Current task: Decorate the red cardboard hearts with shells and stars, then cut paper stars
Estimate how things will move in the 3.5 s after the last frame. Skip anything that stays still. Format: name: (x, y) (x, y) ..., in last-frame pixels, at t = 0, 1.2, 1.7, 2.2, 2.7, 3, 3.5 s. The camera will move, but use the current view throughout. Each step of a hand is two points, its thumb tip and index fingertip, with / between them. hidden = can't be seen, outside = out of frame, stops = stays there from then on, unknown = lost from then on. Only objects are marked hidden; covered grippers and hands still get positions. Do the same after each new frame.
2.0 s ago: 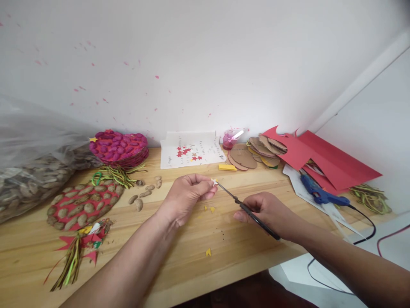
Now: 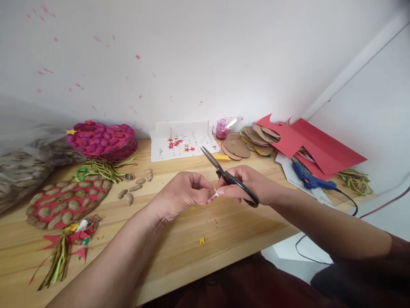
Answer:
black-handled scissors: (229, 178) (234, 171) (245, 190) (253, 197) stops
small yellow paper star: (217, 193) (214, 178) (212, 182) (211, 185) stops
left hand: (216, 199)/(214, 196) (218, 178)/(212, 181) (213, 183)/(208, 183) (214, 185)/(208, 185) stops
right hand: (219, 194)/(221, 195) (213, 179)/(219, 182) (234, 203)/(243, 205) (248, 215)/(259, 208) (249, 214)/(260, 207) (249, 214)/(260, 208) (248, 214)/(264, 206)

